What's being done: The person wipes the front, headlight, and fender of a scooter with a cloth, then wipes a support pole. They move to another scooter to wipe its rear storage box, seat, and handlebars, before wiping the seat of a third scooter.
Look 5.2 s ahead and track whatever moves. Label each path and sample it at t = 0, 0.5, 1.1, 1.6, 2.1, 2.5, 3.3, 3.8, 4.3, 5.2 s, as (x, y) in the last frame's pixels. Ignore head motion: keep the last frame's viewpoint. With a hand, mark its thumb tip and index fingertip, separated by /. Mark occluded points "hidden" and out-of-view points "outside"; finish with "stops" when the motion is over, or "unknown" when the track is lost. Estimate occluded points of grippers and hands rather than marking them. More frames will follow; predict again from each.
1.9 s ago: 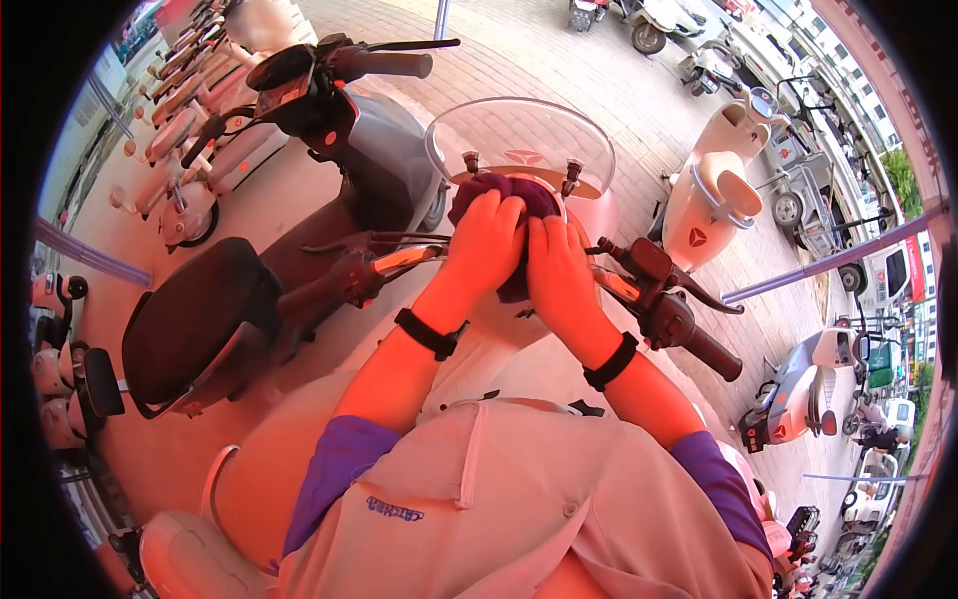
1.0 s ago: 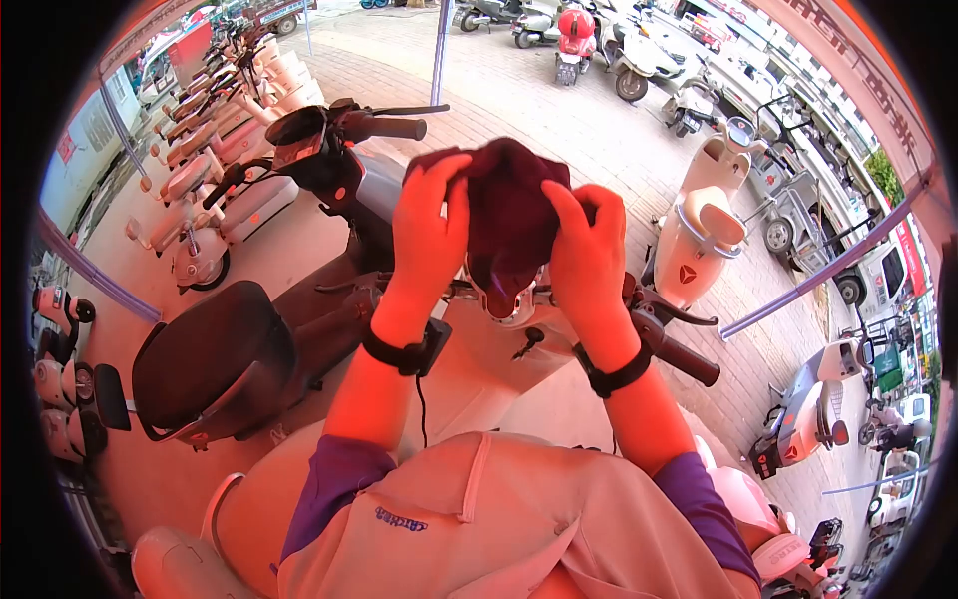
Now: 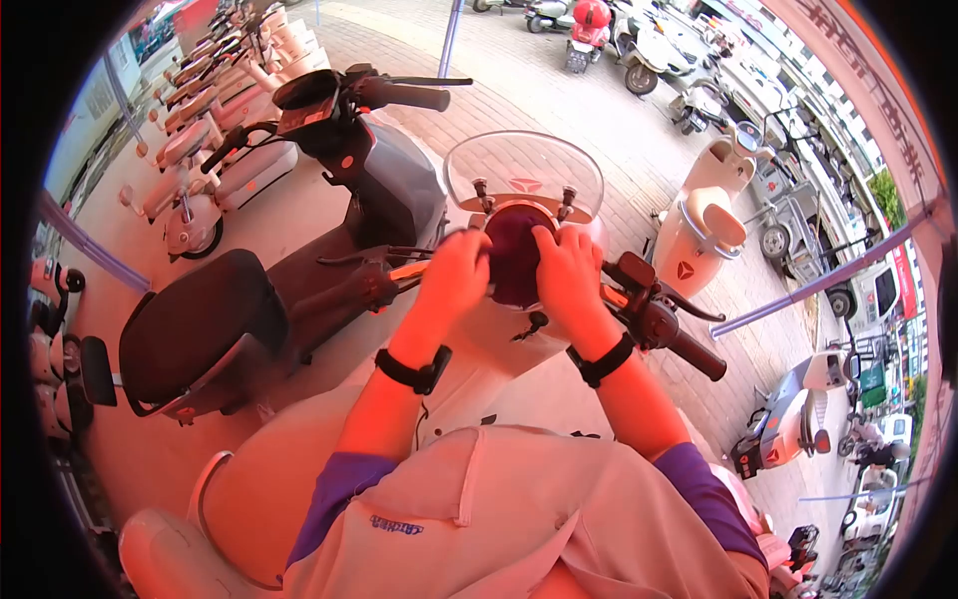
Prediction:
purple cloth: (513, 252) (428, 262) (401, 278) (356, 286) (394, 280) (407, 283) (417, 298) (316, 314) (293, 334) (321, 340)
left hand: (479, 255)/(483, 239) (398, 285)/(389, 272) (436, 313)/(430, 303) (348, 324)/(341, 317) (407, 339)/(407, 312) (433, 346)/(421, 307) (429, 366)/(429, 345) (310, 350)/(304, 339) (264, 270)/(264, 259) (277, 311)/(280, 306)
right hand: (548, 254)/(540, 230) (475, 250)/(458, 225) (428, 269)/(406, 259) (373, 257)/(347, 246) (407, 243)/(381, 231) (411, 244)/(392, 251) (418, 247)/(406, 257) (344, 340)/(333, 338) (333, 389)/(315, 368) (367, 377)/(369, 366)

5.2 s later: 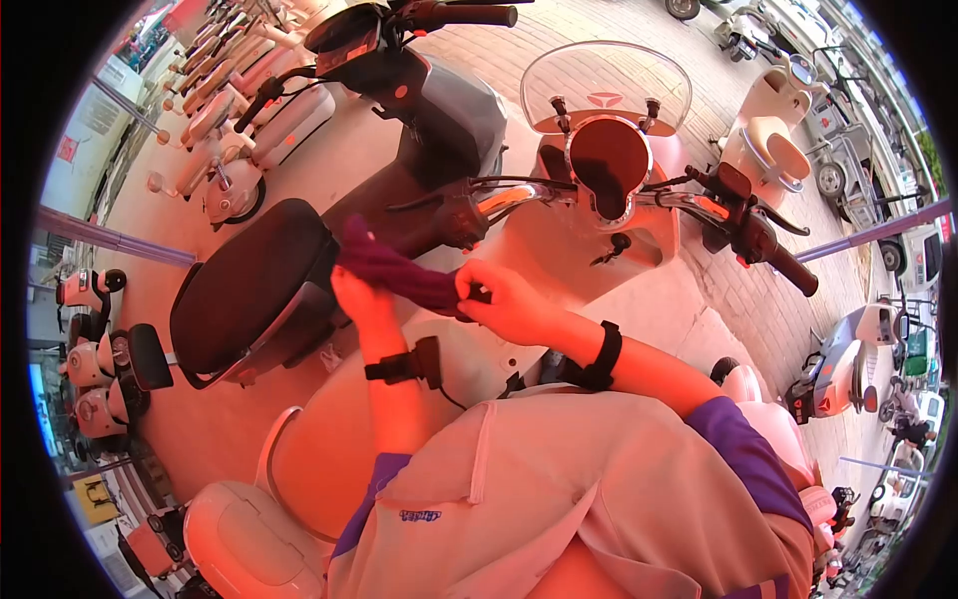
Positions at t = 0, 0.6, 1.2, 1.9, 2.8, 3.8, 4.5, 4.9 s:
purple cloth: (401, 273) (518, 242) (542, 234) (509, 230) (527, 239) (546, 238) (602, 282) (684, 260)
left hand: (345, 249)/(349, 244) (469, 260)/(467, 256) (505, 229)/(501, 198) (512, 246)/(508, 221) (512, 249)/(511, 228) (533, 235)/(538, 229) (580, 266)/(583, 257) (685, 235)/(687, 221)
right hand: (459, 308)/(461, 295) (554, 234)/(563, 217) (552, 255)/(560, 230) (533, 236)/(524, 219) (550, 244)/(545, 226) (559, 230)/(560, 235) (624, 276)/(632, 262) (696, 260)/(691, 258)

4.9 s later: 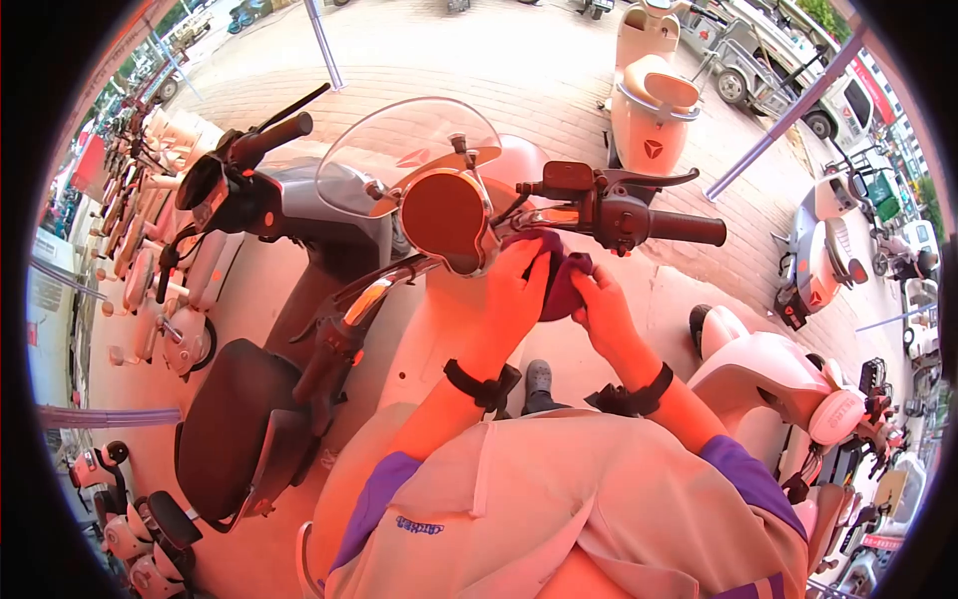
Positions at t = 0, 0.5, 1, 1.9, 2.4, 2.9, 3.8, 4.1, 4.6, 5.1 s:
purple cloth: (558, 279) (585, 274) (598, 272) (585, 252) (609, 266) (592, 272) (563, 284) (568, 280) (565, 263) (581, 273)
left hand: (544, 256)/(542, 239) (563, 255)/(571, 225) (582, 265)/(588, 240) (528, 235)/(536, 214) (549, 243)/(559, 224) (555, 236)/(541, 216) (520, 255)/(507, 242) (516, 236)/(510, 219) (519, 198)/(510, 193) (534, 212)/(520, 205)
right hand: (574, 271)/(570, 269) (589, 262)/(587, 255) (607, 259)/(598, 249) (616, 250)/(606, 238) (636, 254)/(625, 247) (608, 260)/(600, 251) (579, 279)/(573, 278) (583, 266)/(578, 268) (587, 276)/(579, 276) (608, 282)/(597, 281)

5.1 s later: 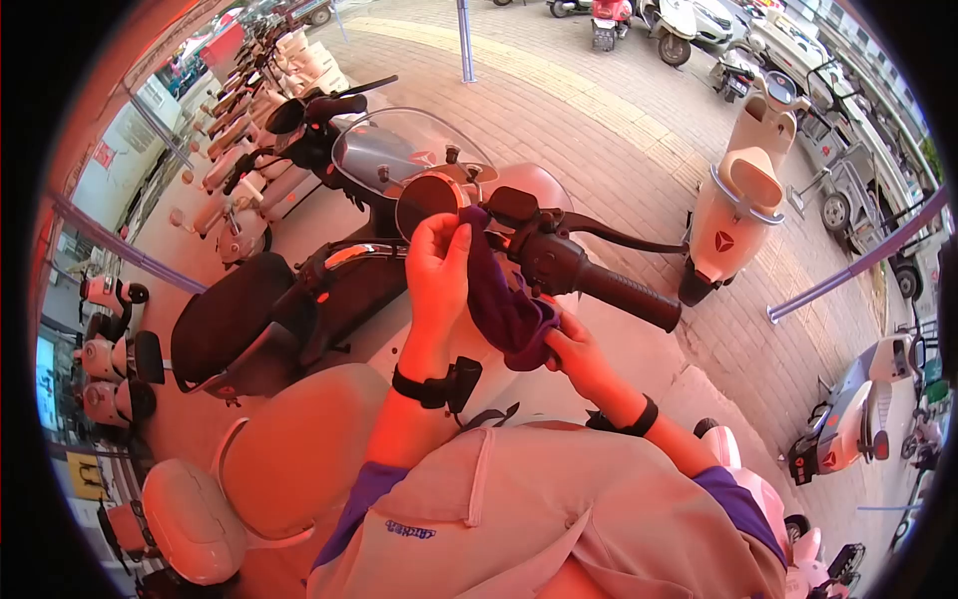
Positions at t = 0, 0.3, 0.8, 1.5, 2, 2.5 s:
purple cloth: (506, 302) (541, 325) (624, 313) outside outside outside
left hand: (467, 226)/(461, 217) (547, 254)/(554, 243) (589, 325)/(594, 313) outside outside outside
right hand: (542, 326)/(535, 323) (557, 338)/(548, 331) (629, 342)/(655, 323) outside outside outside

